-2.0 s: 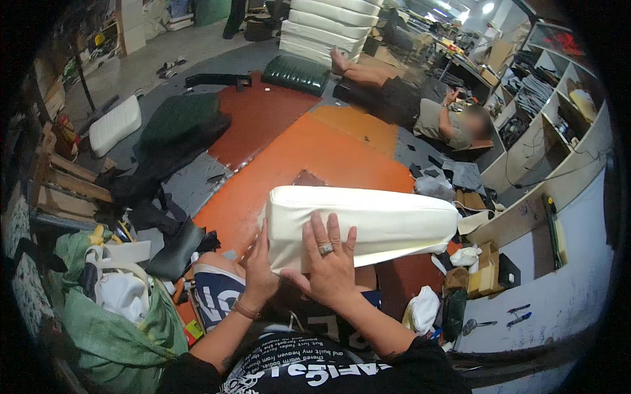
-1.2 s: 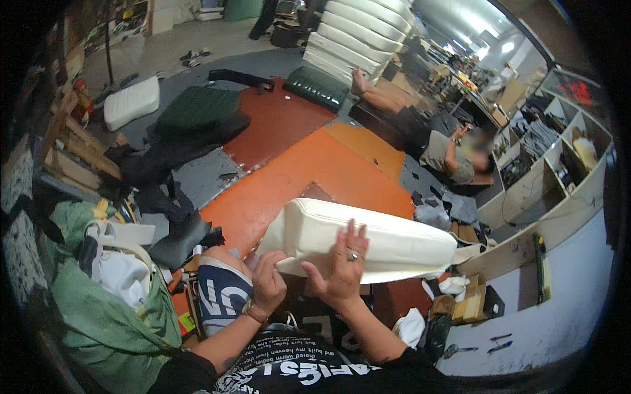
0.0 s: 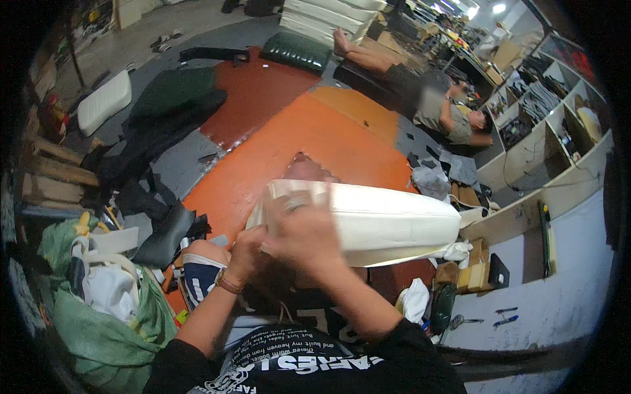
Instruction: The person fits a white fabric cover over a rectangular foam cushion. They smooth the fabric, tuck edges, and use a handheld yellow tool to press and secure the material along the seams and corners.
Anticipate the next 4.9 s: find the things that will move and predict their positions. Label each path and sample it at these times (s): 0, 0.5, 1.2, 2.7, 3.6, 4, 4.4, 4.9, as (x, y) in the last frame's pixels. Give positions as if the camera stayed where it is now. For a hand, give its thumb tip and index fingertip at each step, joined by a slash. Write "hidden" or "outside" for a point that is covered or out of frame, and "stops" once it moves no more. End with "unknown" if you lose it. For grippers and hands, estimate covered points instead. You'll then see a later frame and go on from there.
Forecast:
cushion with white cover: (357, 222) (358, 224) (357, 219) (367, 235) (358, 203) (360, 171) (350, 162) (353, 165)
yellow staple gun: hidden hidden hidden (403, 321) hidden hidden (364, 323) (400, 230)
left hand: (276, 242)/(270, 235) (260, 241)/(267, 243) (278, 261)/(242, 213) (352, 262)/(354, 207) (362, 210)/(377, 171) (360, 160)/(366, 122) (357, 148)/(361, 112) (357, 157)/(367, 122)
right hand: (268, 233)/(284, 181) (255, 242)/(275, 199) (339, 225)/(362, 193) (373, 260)/(360, 256) (356, 223)/(358, 215) (355, 286)/(365, 283) (348, 328)/(375, 328) (385, 243)/(391, 237)

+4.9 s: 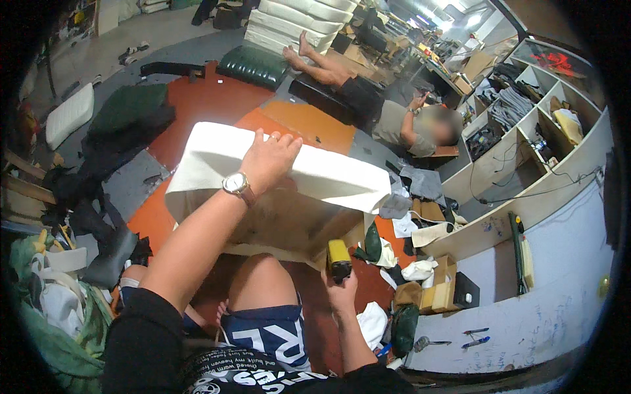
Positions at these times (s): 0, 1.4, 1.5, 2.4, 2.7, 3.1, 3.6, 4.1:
cushion with white cover: (280, 189) (281, 200) (287, 197) (297, 203) (300, 203) (313, 202) (292, 199) (287, 201)
yellow staple gun: (338, 259) hidden hidden (325, 311) (325, 311) (325, 311) (312, 313) (302, 315)
left hand: (285, 180)/(296, 140) (358, 192)/(349, 168) (361, 194)/(353, 167) (362, 187)/(346, 171) (375, 197)/(363, 174) (370, 197)/(362, 167) (359, 213)/(368, 172) (364, 219)/(372, 175)
right hand: (323, 272)/(331, 265) (351, 226)/(355, 230) (356, 218)/(365, 224) (358, 214)/(355, 221) (355, 213)/(352, 220) (352, 210)/(347, 215) (338, 230)/(338, 233) (288, 336)/(307, 328)

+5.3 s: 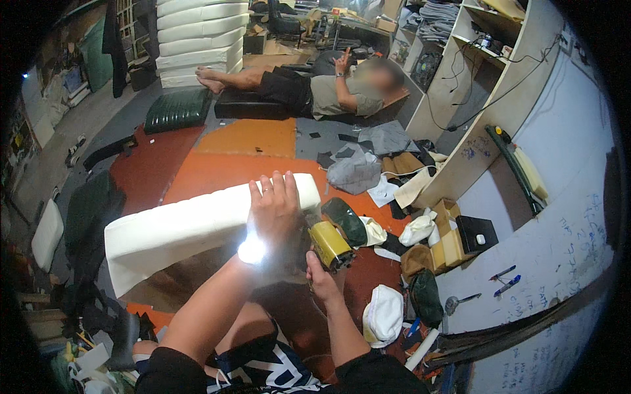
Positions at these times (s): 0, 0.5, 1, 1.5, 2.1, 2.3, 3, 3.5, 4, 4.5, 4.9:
cushion with white cover: (213, 238) (213, 233) (213, 235) (209, 236) (223, 263) (212, 275) (214, 292) (194, 265) (196, 258) (195, 253) (184, 246)
yellow staple gun: (330, 245) (318, 252) (292, 249) (263, 258) (331, 339) (324, 358) hidden hidden hidden hidden (334, 345)
left hand: (290, 203)/(284, 173) (245, 216)/(260, 174) (245, 224)/(262, 178) (241, 208)/(262, 176) (157, 261)/(150, 237) (140, 272)/(140, 252) (126, 309)/(124, 281) (124, 276)/(129, 255) (158, 298)/(132, 259) (157, 295)/(131, 258) (141, 265)/(121, 230)
right hand: (307, 254)/(310, 253) (296, 260)/(299, 257) (274, 259)/(279, 254) (254, 269)/(260, 264) (329, 336)/(339, 328) (353, 268)/(375, 253) (270, 250)/(275, 224) (227, 246)/(244, 230) (162, 302)/(164, 294) (205, 305)/(208, 302) (325, 355)/(348, 332)

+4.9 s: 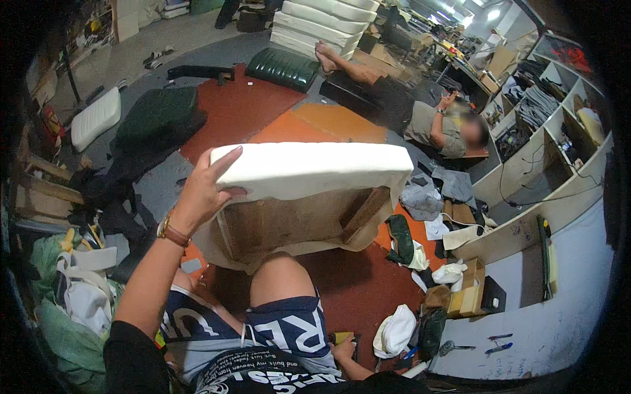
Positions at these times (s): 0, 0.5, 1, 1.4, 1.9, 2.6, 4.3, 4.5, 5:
cushion with white cover: (306, 197) (298, 195) (306, 199) (313, 200) (308, 196) (309, 197) (364, 287) (365, 291) (319, 270)
yellow staple gun: (344, 339) (349, 304) (242, 243) (342, 245) (330, 223) (275, 233) hidden hidden hidden
left hand: (241, 193)/(242, 149) (249, 198)/(248, 150) (236, 193)/(248, 155) (279, 194)/(265, 147) (250, 180)/(261, 141) (251, 170)/(264, 145) (295, 184)/(296, 203) (294, 182)/(299, 202) (194, 159)/(197, 185)
right hand: (327, 345)/(356, 333) (336, 312)/(341, 306) (258, 245)/(265, 220) (324, 249)/(337, 239) (308, 226)/(316, 222) (273, 240)/(283, 224) (453, 335)/(448, 312) (449, 344)/(444, 320) (432, 290)/(418, 273)

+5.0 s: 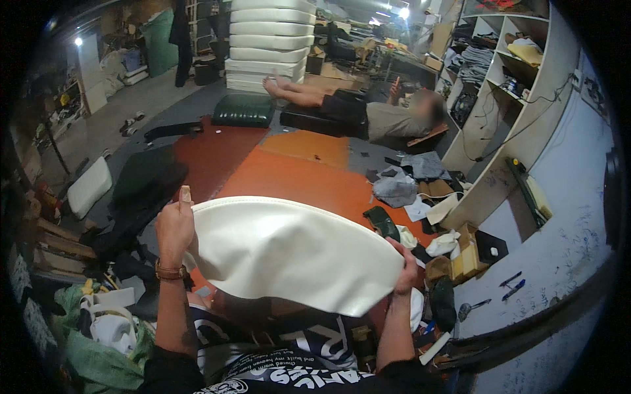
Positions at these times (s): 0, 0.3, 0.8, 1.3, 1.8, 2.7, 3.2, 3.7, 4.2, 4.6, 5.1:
cushion with white cover: (294, 252) (255, 235) (261, 227) (284, 219) (256, 229) (258, 229) (264, 219) (269, 241) (264, 253) (262, 259) (263, 263)
left hand: (183, 189)/(189, 212) (163, 220)/(171, 221) (153, 227)/(178, 215) (228, 283)/(227, 267) (277, 283)/(262, 260) (249, 249)/(250, 246) (254, 240)/(247, 230) (251, 265)/(254, 258) (213, 283)/(239, 272) (247, 302)/(231, 281) (225, 290)/(248, 296)
right hand: (408, 250)/(389, 240) (353, 196)/(347, 204) (366, 186)/(366, 192) (377, 187)/(381, 197) (377, 200)/(376, 190) (294, 251)/(285, 238) (281, 233)/(281, 227) (295, 268)/(288, 275) (295, 272)/(286, 274) (292, 274)/(272, 282) (295, 288)/(280, 306)

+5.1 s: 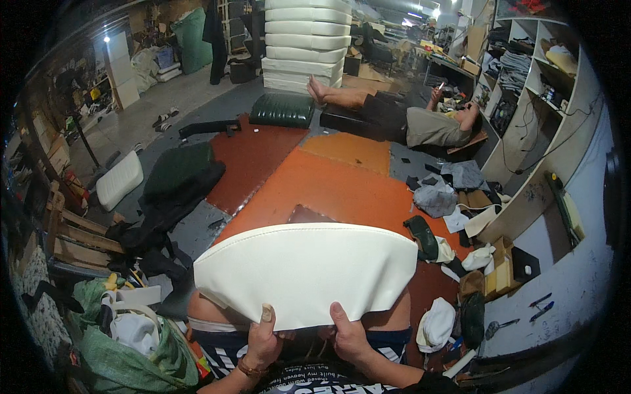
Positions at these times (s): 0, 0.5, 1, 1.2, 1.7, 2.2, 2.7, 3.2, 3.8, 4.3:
cushion with white cover: (306, 274) (310, 276) (307, 278) (305, 281) (306, 233) (304, 214) (303, 212) (301, 212) (300, 209) (296, 208)
yellow staple gun: hidden hidden hidden hidden hidden hidden (393, 352) (395, 349) (347, 246) (326, 245)
left hand: (263, 301)/(286, 307) (263, 310)/(279, 316) (269, 313)/(280, 317) (268, 323)/(277, 324) (276, 268)/(271, 271) (294, 230)/(295, 179) (296, 223)/(296, 173) (304, 222)/(301, 173) (307, 211)/(304, 178) (299, 194)/(302, 178)
right hand: (337, 302)/(318, 317) (328, 310)/(319, 320) (330, 313)/(328, 307) (327, 318)/(325, 324) (321, 263)/(318, 273) (312, 230)/(313, 239) (370, 358)/(390, 345) (379, 357)/(400, 349) (331, 261)/(338, 254) (311, 257)/(321, 249)

